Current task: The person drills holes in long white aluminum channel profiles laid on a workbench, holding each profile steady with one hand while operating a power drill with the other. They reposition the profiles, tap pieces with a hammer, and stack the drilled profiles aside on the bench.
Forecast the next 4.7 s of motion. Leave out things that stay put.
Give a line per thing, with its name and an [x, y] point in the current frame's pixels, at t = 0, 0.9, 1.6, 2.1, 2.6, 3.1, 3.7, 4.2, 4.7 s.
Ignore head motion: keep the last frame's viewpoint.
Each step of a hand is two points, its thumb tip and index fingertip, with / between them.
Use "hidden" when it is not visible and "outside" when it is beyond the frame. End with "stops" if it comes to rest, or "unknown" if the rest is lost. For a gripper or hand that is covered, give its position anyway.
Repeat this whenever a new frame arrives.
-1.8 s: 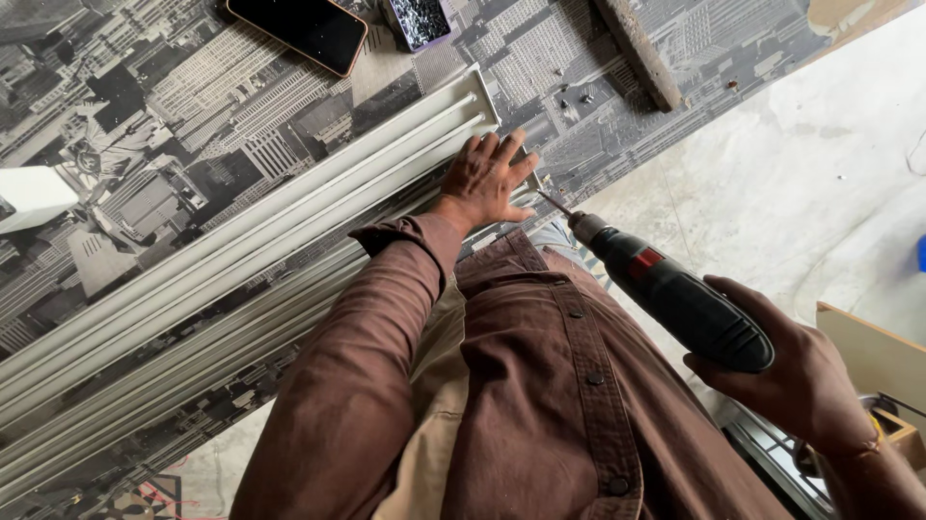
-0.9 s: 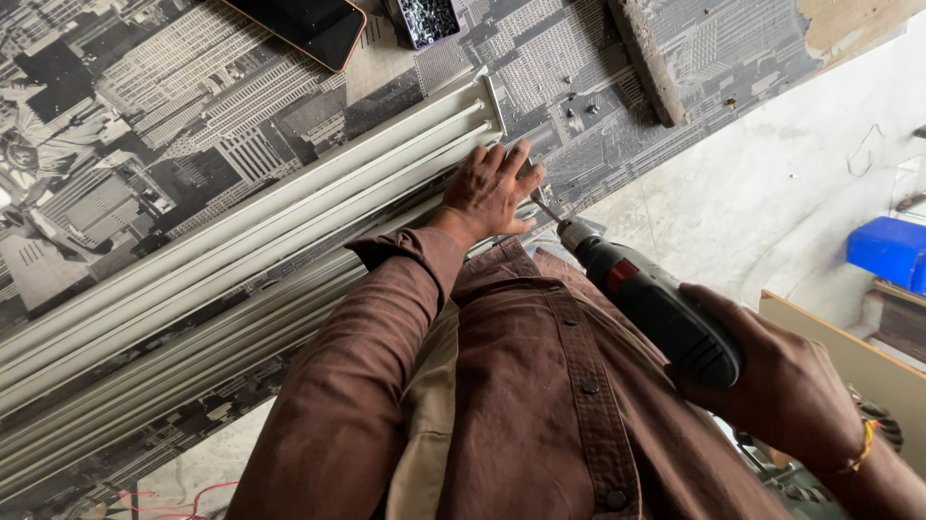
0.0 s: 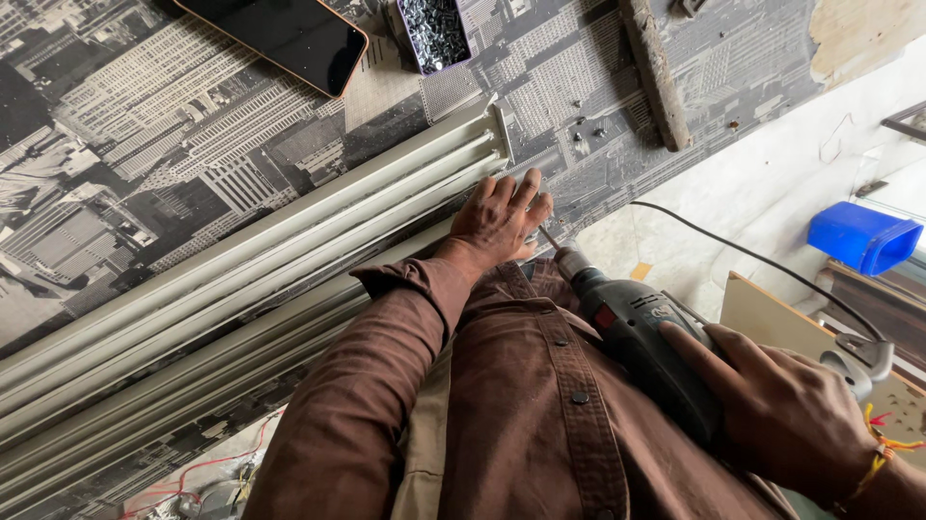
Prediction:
dark green power drill: [648, 338] [777, 306] [745, 315] [664, 364] [648, 382] [668, 357] [725, 316] [690, 312] [678, 307]
long white aluminum channel profile: [188, 384] [232, 389] [232, 389] [232, 389] [232, 389] [232, 389] [234, 385] [232, 389] [227, 391]
left hand: [525, 249]/[541, 193] [552, 210]/[522, 151] [461, 232]/[458, 218] [475, 244]/[483, 234] [481, 250]/[483, 252] [526, 254]/[496, 211] [496, 248]/[471, 195] [502, 246]/[509, 221] [502, 245]/[508, 225]
right hand: [706, 408]/[674, 329] [804, 377]/[820, 310] [749, 375]/[747, 337] [680, 428]/[695, 357] [663, 444]/[679, 373] [675, 424]/[697, 353] [742, 384]/[771, 311] [719, 381]/[744, 297] [712, 379]/[733, 292]

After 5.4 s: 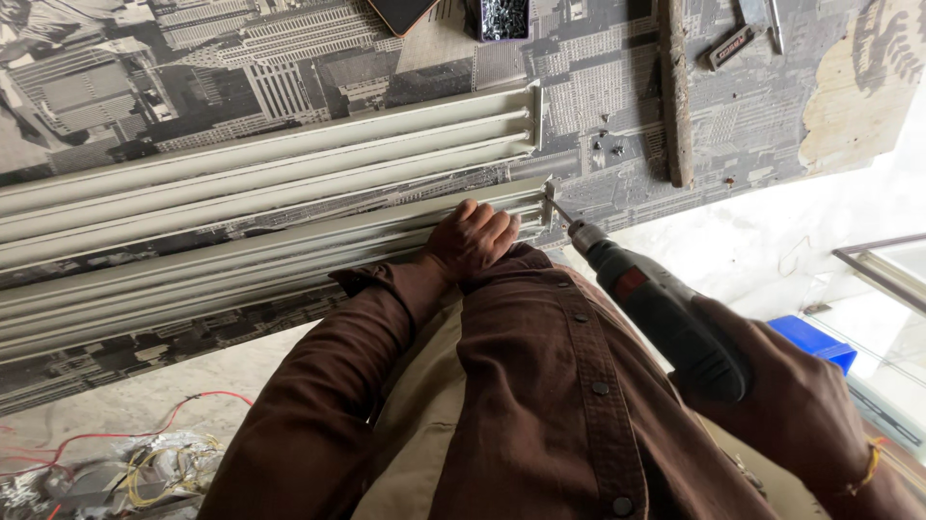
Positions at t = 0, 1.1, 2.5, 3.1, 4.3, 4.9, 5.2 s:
dark green power drill: [658, 309] [645, 291] [676, 364] [700, 368] [644, 331] [650, 299] [645, 290]
long white aluminum channel profile: [210, 282] [220, 267] [171, 281] stops
left hand: [506, 236]/[516, 215] [508, 241]/[513, 225] [475, 240]/[475, 226] [536, 266]/[537, 257] [510, 177]/[511, 140] [492, 172]/[540, 105] [495, 174]/[535, 109]
right hand: [682, 385]/[708, 300] [710, 332]/[654, 272] [695, 429]/[708, 356] [727, 425]/[727, 353] [643, 397]/[669, 332] [650, 375]/[689, 308] [650, 371]/[687, 299]

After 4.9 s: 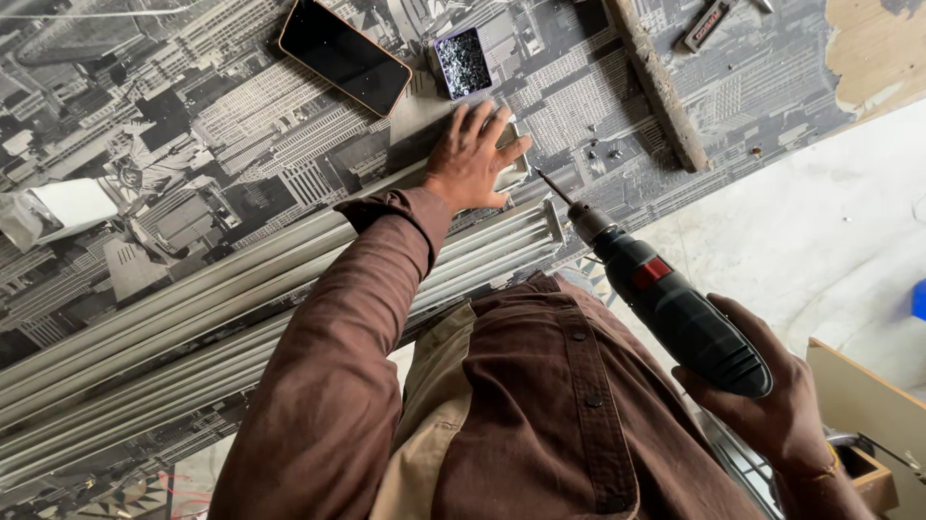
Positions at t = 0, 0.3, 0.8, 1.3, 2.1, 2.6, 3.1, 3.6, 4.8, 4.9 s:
dark green power drill: [671, 300] [665, 292] [679, 251] [650, 223] [612, 217] [631, 238] [617, 233] [802, 267] [729, 296] [721, 299]
left hand: [505, 202]/[533, 133] [509, 203]/[532, 136] [517, 206]/[542, 147] [529, 202]/[546, 143] [525, 184]/[548, 147] [533, 183]/[547, 148] [532, 198]/[551, 147] [570, 161]/[572, 128] [530, 185]/[537, 182] [519, 184]/[526, 184]
right hand: [683, 380]/[717, 303] [682, 376]/[713, 294] [706, 337]/[744, 237] [684, 301]/[703, 195] [639, 304]/[647, 185] [685, 297]/[665, 210] [680, 290]/[638, 206] [811, 344]/[834, 275] [761, 363]/[754, 282] [752, 367]/[747, 284]

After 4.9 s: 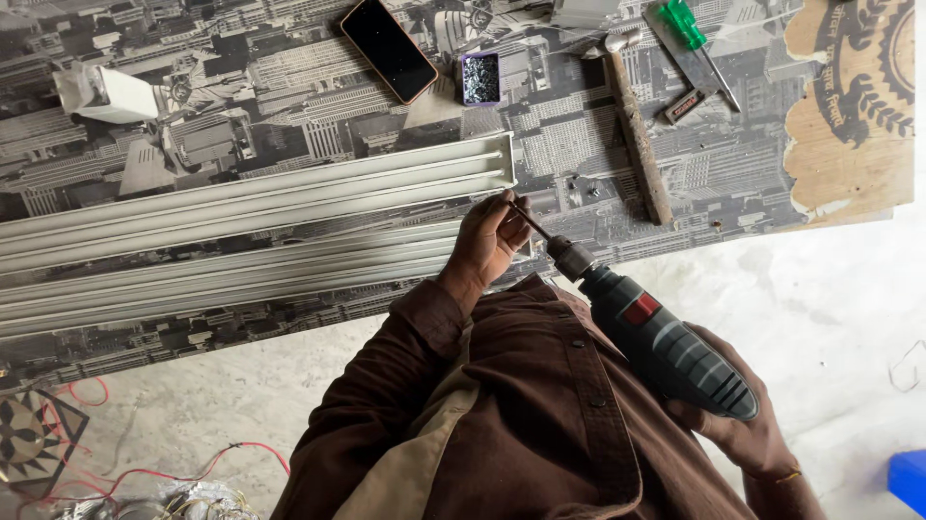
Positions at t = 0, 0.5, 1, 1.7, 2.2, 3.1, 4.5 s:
dark green power drill: [660, 338] [629, 338] [619, 330] [663, 296] [637, 273] [595, 246] [557, 233]
left hand: [505, 198]/[512, 200] [484, 189]/[497, 193] [492, 187]/[506, 194] [448, 204]/[468, 147] [495, 209]/[526, 144] [506, 214]/[532, 163] [507, 211]/[533, 159]
right hand: [675, 405]/[686, 332] [651, 412]/[662, 335] [631, 405]/[651, 331] [661, 360]/[687, 303] [646, 339]/[674, 267] [596, 306]/[630, 232] [569, 285]/[566, 217]

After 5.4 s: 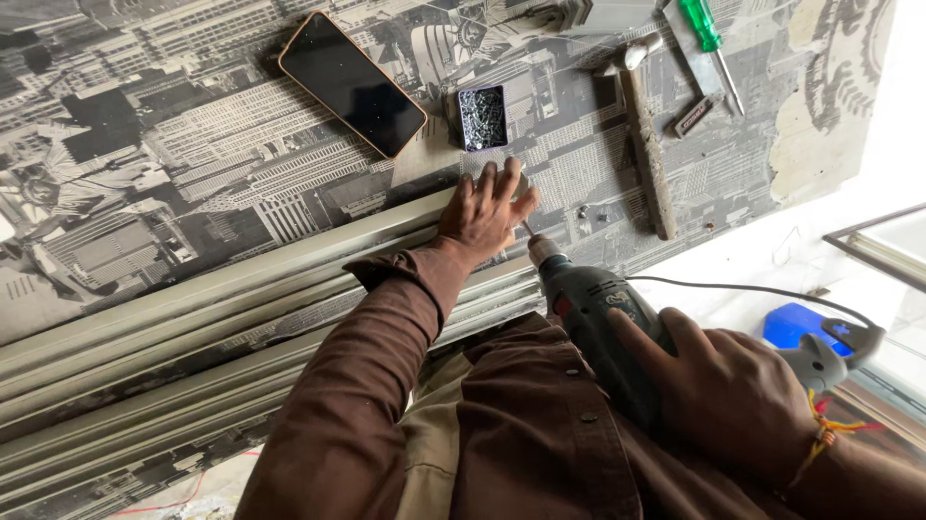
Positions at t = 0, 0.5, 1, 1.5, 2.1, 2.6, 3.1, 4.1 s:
dark green power drill: [611, 332] [698, 322] [701, 327] [654, 328] [711, 308] [691, 291] [677, 262] [653, 196]
left hand: [510, 214]/[531, 181] [501, 227]/[523, 149] [611, 277]/[625, 264] [584, 273]/[598, 269] [451, 225]/[457, 157] [465, 240]/[470, 174] [478, 241]/[476, 169] [484, 232]/[482, 165]
right hand: [644, 386]/[614, 311] [724, 388]/[731, 321] [714, 391]/[714, 319] [684, 392]/[679, 309] [726, 372]/[748, 299] [725, 365]/[738, 277] [720, 332]/[721, 241] [699, 266]/[629, 192]

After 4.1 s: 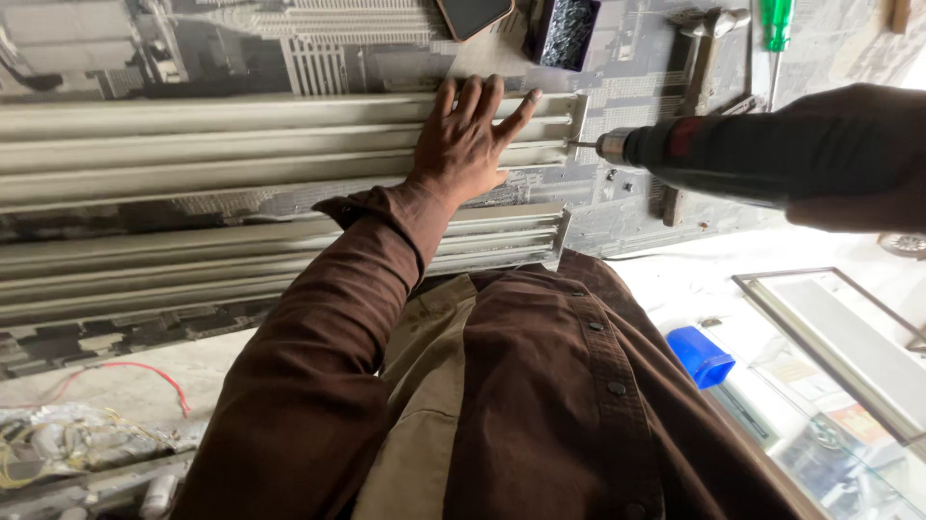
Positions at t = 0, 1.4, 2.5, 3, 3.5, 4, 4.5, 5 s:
dark green power drill: [738, 156] [752, 142] [746, 202] [764, 237] [753, 268] [779, 182] [801, 205] [801, 205]
long white aluminum channel profile: [210, 269] [210, 269] [210, 269] [210, 269] [210, 269] [210, 269] [200, 262] [203, 343]
left hand: [503, 171]/[537, 91] [505, 167]/[539, 86] [514, 151]/[547, 97] [506, 175]/[536, 83] [496, 153]/[522, 77] [376, 229]/[314, 239] [312, 232]/[304, 225] [306, 257]/[308, 247]
right hand: [763, 236]/[709, 149] [761, 241]/[694, 163] [828, 269]/[726, 209] [795, 310]/[790, 245] [771, 295]/[738, 262] [813, 161]/[766, 154] [748, 208]/[770, 205] [559, 251]/[536, 245]

